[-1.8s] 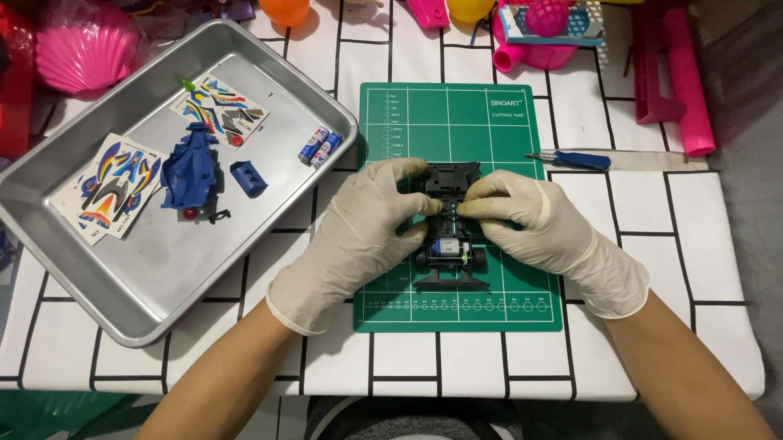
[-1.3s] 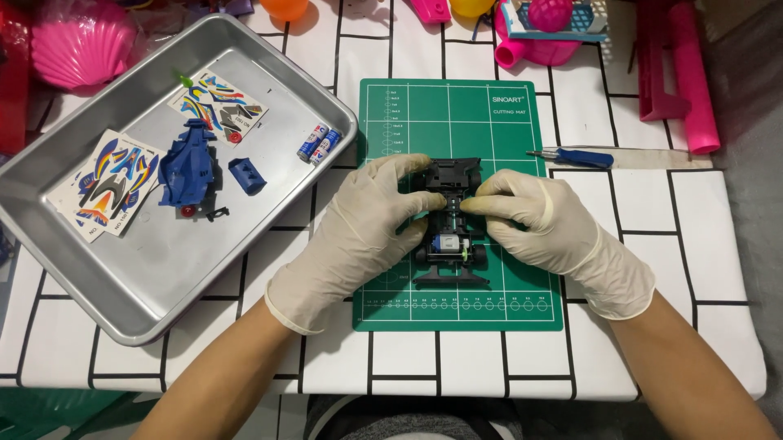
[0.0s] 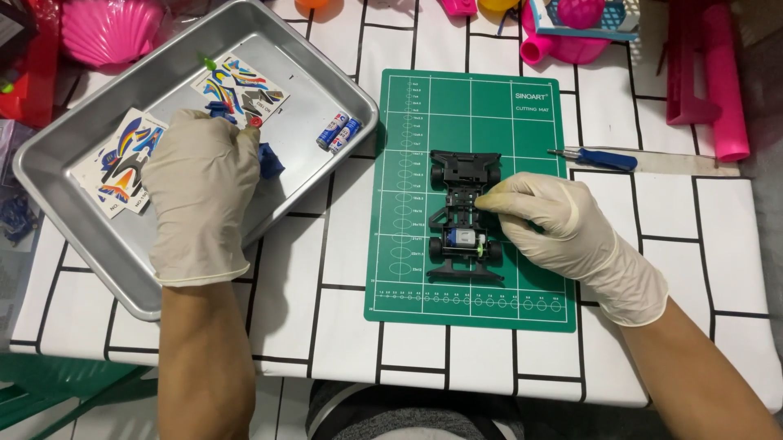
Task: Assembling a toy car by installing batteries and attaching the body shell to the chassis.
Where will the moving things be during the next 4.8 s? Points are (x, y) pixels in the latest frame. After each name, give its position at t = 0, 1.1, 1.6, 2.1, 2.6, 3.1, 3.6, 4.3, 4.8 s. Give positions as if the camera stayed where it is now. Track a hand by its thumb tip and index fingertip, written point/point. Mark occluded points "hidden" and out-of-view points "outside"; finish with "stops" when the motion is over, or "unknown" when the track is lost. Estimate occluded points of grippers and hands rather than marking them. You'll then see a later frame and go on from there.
black toy car chassis: (464, 218) (464, 218) (464, 218) (464, 218) (464, 218) (462, 218) (463, 219) (467, 204) (458, 198)
blue car body shell: (220, 115) (341, 84) (472, 178) (483, 182) (490, 176) (472, 212) (473, 216) (473, 220) (463, 213)
left hand: (250, 127)/(232, 151) (327, 118)/(322, 63) (448, 188)/(453, 142) (454, 189)/(455, 150) (436, 166)/(437, 128) (443, 203)/(442, 135) (441, 190)/(454, 130) (440, 160)/(454, 146) (437, 171)/(449, 156)
right hand: (509, 201)/(482, 205) (499, 193)/(484, 193) (466, 243)/(510, 149) (465, 239)/(509, 150) (487, 240)/(497, 156) (481, 263)/(472, 191) (481, 272)/(474, 198) (479, 269)/(477, 220) (468, 227)/(461, 233)

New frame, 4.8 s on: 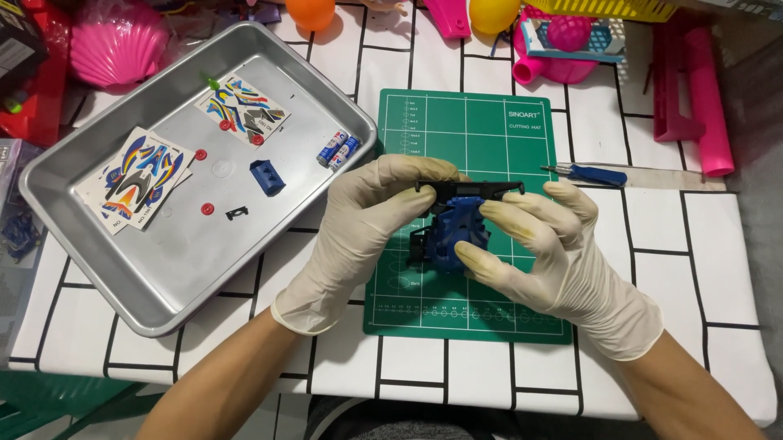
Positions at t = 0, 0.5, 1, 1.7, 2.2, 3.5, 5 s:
black toy car chassis: (455, 220) (452, 225) (443, 224) (447, 233) (442, 238) (444, 249) (447, 245)
blue car body shell: (460, 232) (460, 234) (449, 228) (448, 223) (444, 228) (446, 236) (448, 236)
left hand: (435, 192)/(446, 177) (437, 196)/(451, 178) (425, 176)/(439, 160) (451, 226)/(428, 155) (443, 231)/(431, 161) (448, 292)/(442, 179) (448, 290)/(445, 166)
right hand: (466, 244)/(459, 251) (458, 256)/(461, 249) (450, 257)/(458, 231) (455, 283)/(450, 206) (456, 293)/(444, 212) (457, 293)/(445, 222) (451, 294)/(447, 219)

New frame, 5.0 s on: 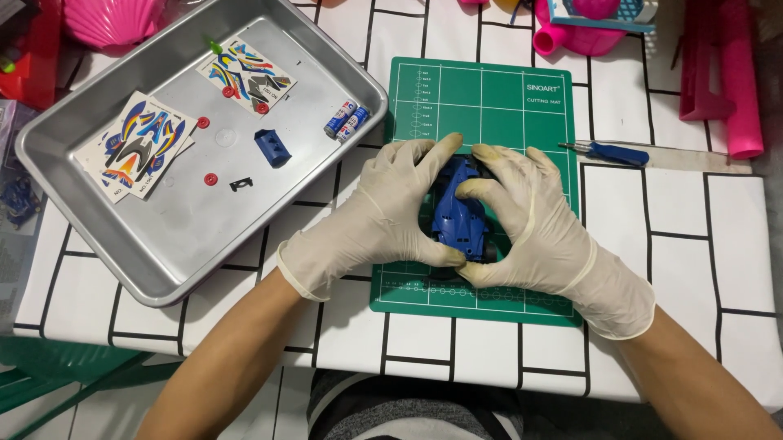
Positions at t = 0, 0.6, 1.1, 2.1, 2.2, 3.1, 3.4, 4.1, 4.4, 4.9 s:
black toy car chassis: (459, 220) (460, 217) (459, 203) stops
blue car body shell: (459, 211) (460, 207) (459, 196) stops
small black body clip: (241, 183) (241, 183) (241, 183) (253, 171) (270, 174) (490, 217) hidden hidden hidden hidden
left hand: (457, 267)/(459, 138) (460, 261)/(456, 134) (460, 254)/(452, 123) (258, 178)/(256, 171) (276, 177)/(285, 166) (486, 218)/(492, 192) (465, 204)/(459, 126) (465, 204)/(452, 130) (466, 204)/(452, 134) (466, 204)/(452, 139)
right hand: (460, 271)/(459, 193) (460, 279)/(459, 191) (474, 243)/(461, 194) (505, 191)/(500, 172) (503, 188)/(501, 175) (487, 226)/(498, 222) (486, 226)/(477, 242) (473, 242)/(463, 251) (476, 240)/(473, 251) (479, 236)/(476, 253)

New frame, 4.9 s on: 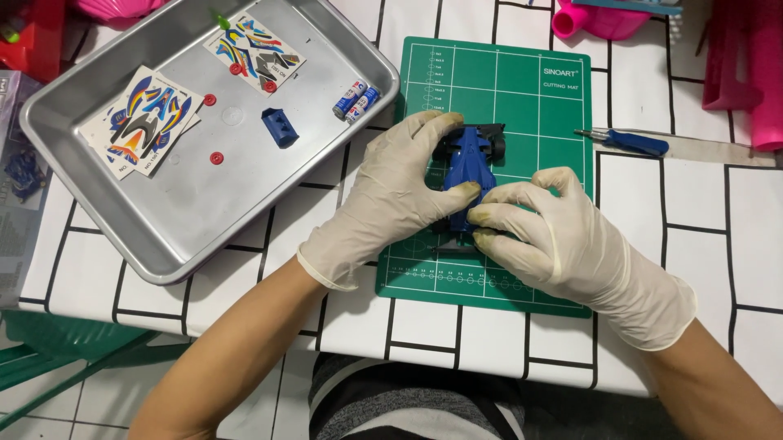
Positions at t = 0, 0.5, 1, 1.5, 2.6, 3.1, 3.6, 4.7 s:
blue rear wing piece: (279, 127) (279, 127) (279, 127) (279, 127) (453, 151) (499, 188) (486, 209) (484, 219)
left hand: (475, 188)/(462, 120) (474, 189)/(462, 119) (479, 189)/(461, 112) (406, 134)/(415, 85) (452, 173)/(469, 142) (492, 197)/(513, 172) (471, 225)/(487, 200) (464, 225)/(473, 217)
right hand: (488, 220)/(484, 238) (489, 219)/(495, 243) (502, 211)/(501, 217) (507, 205)/(502, 207) (501, 203)/(515, 190) (503, 197)/(515, 187) (495, 224)/(499, 208) (487, 227)/(490, 213)

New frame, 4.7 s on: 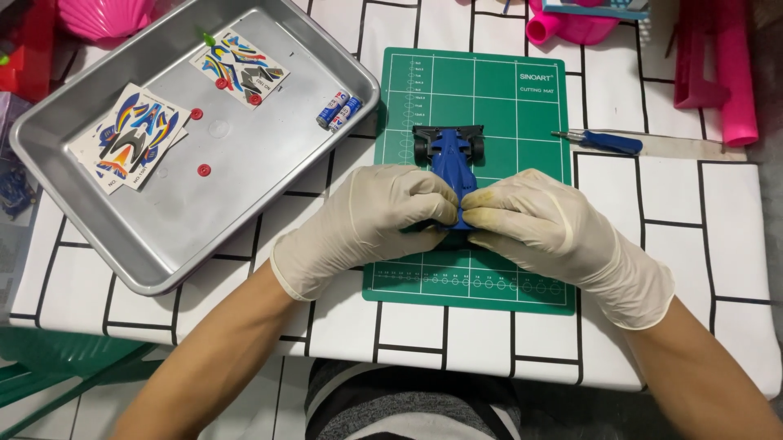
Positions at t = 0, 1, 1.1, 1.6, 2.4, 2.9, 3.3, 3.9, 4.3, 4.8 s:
left hand: (443, 226)/(450, 218) (443, 221)/(445, 217) (444, 219)/(446, 213) (448, 226)/(445, 215) (452, 222)/(447, 221) (451, 219)/(447, 219) (454, 212)/(450, 215) (457, 205)/(452, 213) (448, 220)/(450, 212) (439, 209)/(442, 186)
right hand: (465, 228)/(466, 214) (468, 213)/(462, 212) (464, 215)/(462, 213) (466, 209)/(464, 215) (466, 207)/(460, 216) (468, 206)/(463, 217) (473, 190)/(464, 203) (475, 202)/(460, 206) (462, 219)/(464, 212) (479, 217)/(487, 199)

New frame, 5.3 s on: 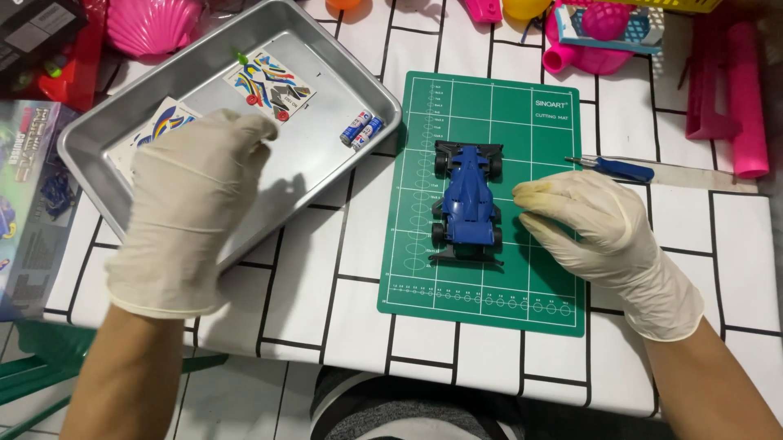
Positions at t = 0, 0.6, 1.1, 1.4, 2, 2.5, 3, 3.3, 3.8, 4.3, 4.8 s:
small red roller: hidden hidden hidden (344, 208) (429, 252) (432, 260) stops
left hand: (262, 148)/(271, 135) (234, 187)/(238, 180) (229, 179)/(242, 161) (346, 218)/(352, 198) (425, 255)/(437, 245) (429, 264)/(443, 252) (428, 261)/(440, 251) (427, 261)/(441, 250) (427, 261)/(442, 248) (428, 262)/(445, 250) (430, 269)/(447, 255)

